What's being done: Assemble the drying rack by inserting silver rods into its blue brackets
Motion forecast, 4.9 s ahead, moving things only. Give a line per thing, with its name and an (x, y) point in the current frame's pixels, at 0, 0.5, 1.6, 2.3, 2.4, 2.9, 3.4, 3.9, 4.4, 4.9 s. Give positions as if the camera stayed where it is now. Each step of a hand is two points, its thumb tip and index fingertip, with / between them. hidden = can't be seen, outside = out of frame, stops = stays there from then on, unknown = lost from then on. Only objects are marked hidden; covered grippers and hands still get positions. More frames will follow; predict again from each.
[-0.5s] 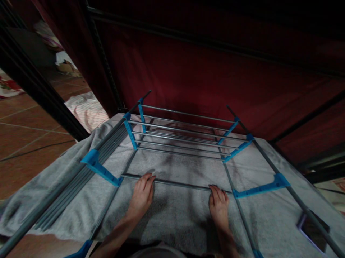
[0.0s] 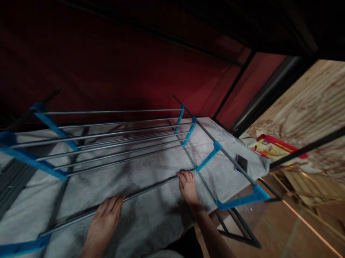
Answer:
silver metal rod: (147, 188) (153, 187) (155, 191) (153, 192) (152, 192) (148, 194) (148, 196) (143, 199) stops
left hand: (118, 209)/(125, 198) (119, 210)/(125, 199) (118, 218)/(126, 206) (119, 214)/(126, 205) (120, 214)/(126, 205) (120, 214)/(128, 203) (119, 215)/(131, 204) (119, 221)/(133, 205) (121, 217)/(132, 204) (122, 215)/(132, 204)
right hand: (182, 180)/(176, 174) (183, 179)/(177, 175) (200, 181)/(202, 171) (197, 182)/(199, 172) (197, 182)/(199, 172) (194, 183)/(194, 173) (180, 183)/(174, 178) (177, 187)/(176, 184) stops

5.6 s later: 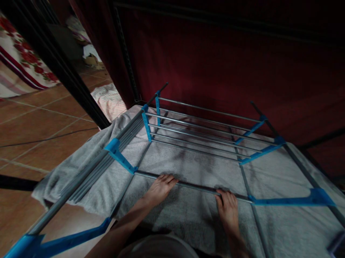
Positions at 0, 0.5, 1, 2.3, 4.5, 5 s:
silver metal rod: (186, 184) (186, 184) (186, 185) (187, 184) (195, 184) (196, 183)
right hand: (216, 198)/(216, 193) (217, 197)/(216, 192) (213, 198)/(212, 191) (214, 197)/(212, 191) (213, 191)/(210, 185) (216, 192)/(213, 183)

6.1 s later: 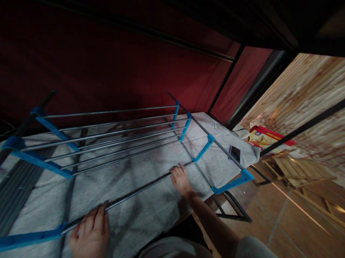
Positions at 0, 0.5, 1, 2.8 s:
left hand: (106, 220)/(104, 204) (105, 220)/(103, 206) (108, 213)/(110, 204) (92, 228)/(91, 221)
right hand: (172, 174)/(168, 173) (173, 175)/(168, 173) (175, 175)/(169, 170) (192, 166)/(194, 164)

